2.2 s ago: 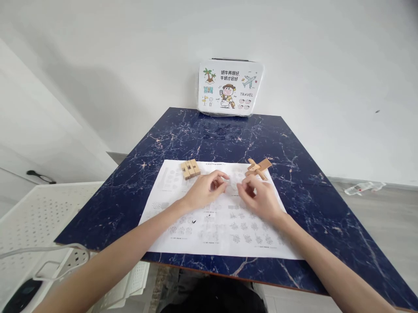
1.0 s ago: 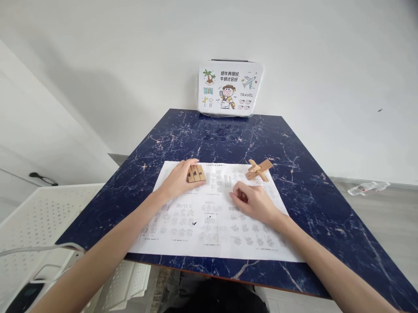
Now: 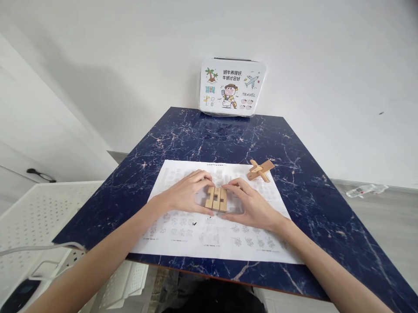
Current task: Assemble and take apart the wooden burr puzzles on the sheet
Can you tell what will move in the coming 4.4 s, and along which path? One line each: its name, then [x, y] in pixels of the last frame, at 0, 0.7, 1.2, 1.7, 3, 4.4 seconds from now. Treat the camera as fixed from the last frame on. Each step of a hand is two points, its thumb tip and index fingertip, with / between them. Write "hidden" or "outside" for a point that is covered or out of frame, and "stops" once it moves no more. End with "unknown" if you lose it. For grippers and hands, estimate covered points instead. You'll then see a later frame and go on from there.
light notched wooden bar: [210, 197] [213, 184] [212, 184] [214, 187] [213, 182] [215, 178]
light notched wooden key bar: [223, 199] [230, 189] [231, 188] [230, 187] [223, 193] [228, 193]
left hand: [212, 216]/[217, 190] [218, 201]/[218, 175] [219, 198]/[218, 174] [221, 209]/[216, 176] [222, 197]/[218, 174] [212, 169]/[214, 184]
right hand: [222, 215]/[220, 188] [228, 200]/[228, 179] [227, 201]/[229, 177] [228, 198]/[228, 173] [227, 194]/[228, 183] [234, 189]/[226, 205]

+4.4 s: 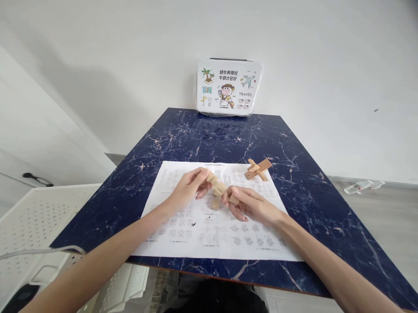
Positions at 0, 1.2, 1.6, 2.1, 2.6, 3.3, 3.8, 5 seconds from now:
light notched wooden bar: [212, 179] [212, 178] [209, 178] [214, 183] [222, 200] [224, 203] [221, 196] [213, 178]
light notched wooden bar: [216, 202] [215, 200] [226, 192] [221, 189] [219, 193] [224, 191] [220, 187] [211, 172]
light notched wooden key bar: [226, 194] hidden hidden hidden hidden hidden hidden [228, 181]
left hand: [210, 170]/[212, 184] [209, 168]/[212, 179] [211, 170]/[216, 172] [220, 185]/[225, 174] [221, 186]/[229, 184] [223, 195]/[231, 186] [226, 212]/[224, 185] [220, 189]/[215, 167]
right hand: [232, 190]/[225, 206] [217, 211]/[212, 197] [229, 195]/[227, 195] [229, 192]/[226, 186] [228, 195]/[223, 189] [228, 194]/[225, 188] [228, 191]/[228, 189] [233, 182]/[234, 192]

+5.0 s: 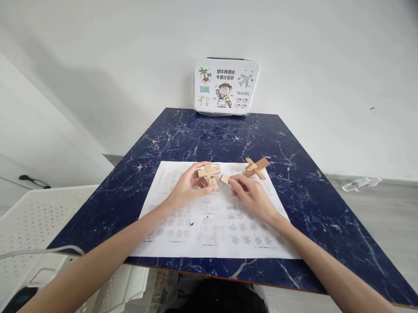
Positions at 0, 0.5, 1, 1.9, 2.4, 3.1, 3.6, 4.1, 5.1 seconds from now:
light notched wooden bar: [211, 177] [211, 178] [217, 185] [217, 193] [218, 193] [214, 190] [219, 190] [215, 191] [215, 191]
light notched wooden bar: [208, 171] [209, 173] [211, 182] [211, 187] [212, 187] [209, 185] [212, 189] [208, 190] [210, 182]
light notched wooden key bar: [226, 180] [228, 181] [225, 185] [223, 190] [223, 188] [220, 187] [225, 190] [221, 189] [220, 188]
left hand: [218, 188]/[213, 166] [217, 191]/[213, 167] [221, 201]/[219, 173] [222, 206]/[223, 178] [222, 207]/[224, 178] [221, 201]/[220, 176] [225, 202]/[222, 182] [226, 205]/[218, 181] [221, 205]/[220, 181]
right hand: [231, 181]/[232, 191] [233, 182]/[231, 175] [229, 190]/[223, 184] [228, 195]/[219, 189] [230, 194]/[221, 190] [221, 197]/[222, 185] [218, 197]/[226, 187] [222, 189]/[220, 189] [221, 193]/[217, 184]

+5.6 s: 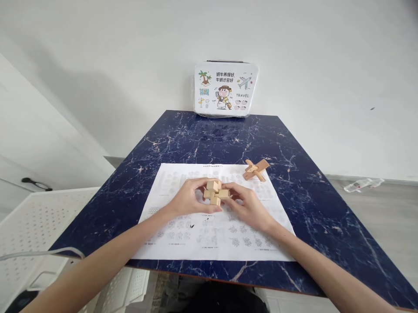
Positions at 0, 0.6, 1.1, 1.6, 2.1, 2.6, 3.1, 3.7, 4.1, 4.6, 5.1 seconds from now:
light notched wooden bar: [216, 195] [215, 194] [216, 193] [216, 202] [219, 189] [239, 169] [240, 164] stops
light notched wooden bar: [213, 185] [213, 185] [213, 184] [211, 197] [216, 183] [235, 167] stops
light notched wooden key bar: [222, 194] [222, 193] [221, 191] [222, 203] [225, 188] [242, 170] [244, 167] stops
left hand: [222, 211]/[222, 187] [220, 211]/[223, 188] [218, 212]/[225, 184] [217, 225]/[227, 201] [218, 201]/[223, 176] [206, 172]/[207, 171] [203, 170]/[203, 174] [202, 168]/[202, 173] [203, 168]/[202, 173] [196, 174]/[197, 174] [190, 169]/[190, 168]
right hand: [223, 198]/[218, 192] [220, 198]/[218, 192] [223, 196]/[222, 194] [223, 205]/[218, 212] [226, 194]/[222, 204] [238, 174]/[233, 177] [229, 187]/[222, 183] [234, 179]/[232, 169] [230, 182]/[224, 178] [228, 182]/[238, 199] [225, 193]/[238, 196]

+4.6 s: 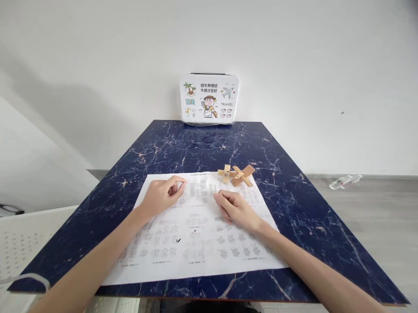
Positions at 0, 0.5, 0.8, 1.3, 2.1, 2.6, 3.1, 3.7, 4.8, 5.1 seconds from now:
brown wooden cross puzzle: [242, 176] [242, 176] [242, 176] [242, 176] [250, 173] [215, 201] [209, 198] [206, 194] [200, 201] [200, 199]
brown slotted wooden plate: [248, 171] [248, 171] [248, 171] [247, 171] [246, 177] [208, 200] [214, 201] [213, 197] [208, 203] [209, 201]
left hand: [183, 187]/[184, 186] [177, 181]/[178, 180] [176, 181]/[177, 180] [171, 177]/[172, 177] [172, 178]/[172, 178] [197, 196]/[195, 199] [200, 196]/[194, 207] [200, 208]/[196, 177] [205, 228]/[205, 190] [204, 224]/[205, 189]
right hand: [213, 194]/[225, 210] [212, 205]/[225, 207] [210, 206]/[225, 208] [249, 173]/[250, 178] [260, 164]/[249, 169] [218, 201]/[207, 193] [211, 206]/[207, 182] [214, 202]/[211, 195] [210, 209]/[205, 200] [211, 206]/[206, 198]

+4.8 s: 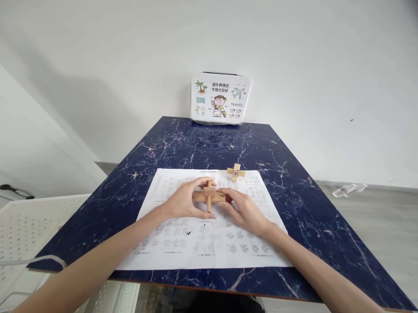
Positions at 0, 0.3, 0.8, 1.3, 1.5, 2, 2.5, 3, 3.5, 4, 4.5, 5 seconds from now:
brown wooden cross puzzle: [209, 196] [210, 194] [208, 193] [207, 190] [206, 187] [210, 191] [209, 184] [195, 167] [197, 187] [209, 191] [207, 197] [201, 189]
brown slotted wooden plate: [219, 197] [219, 195] [218, 195] [218, 193] [218, 188] [223, 191] [219, 195] [215, 187] [204, 203] [210, 206] stops
left hand: [216, 220]/[216, 184] [216, 217]/[217, 183] [214, 214]/[215, 183] [213, 212]/[214, 181] [213, 207]/[212, 175] [219, 212]/[218, 179] [216, 203]/[213, 190] [189, 164]/[191, 180] [193, 169]/[191, 191] [216, 195]/[212, 199] [201, 180]/[215, 200] [199, 178]/[209, 189]
right hand: [221, 202]/[216, 194] [222, 200]/[216, 192] [222, 199]/[218, 192] [222, 198]/[218, 192] [219, 200]/[217, 190] [218, 205]/[217, 211] [220, 202]/[218, 210] [227, 191]/[229, 204] [218, 203]/[218, 202] [219, 202]/[217, 205] [219, 202]/[219, 208] [221, 197]/[219, 206]

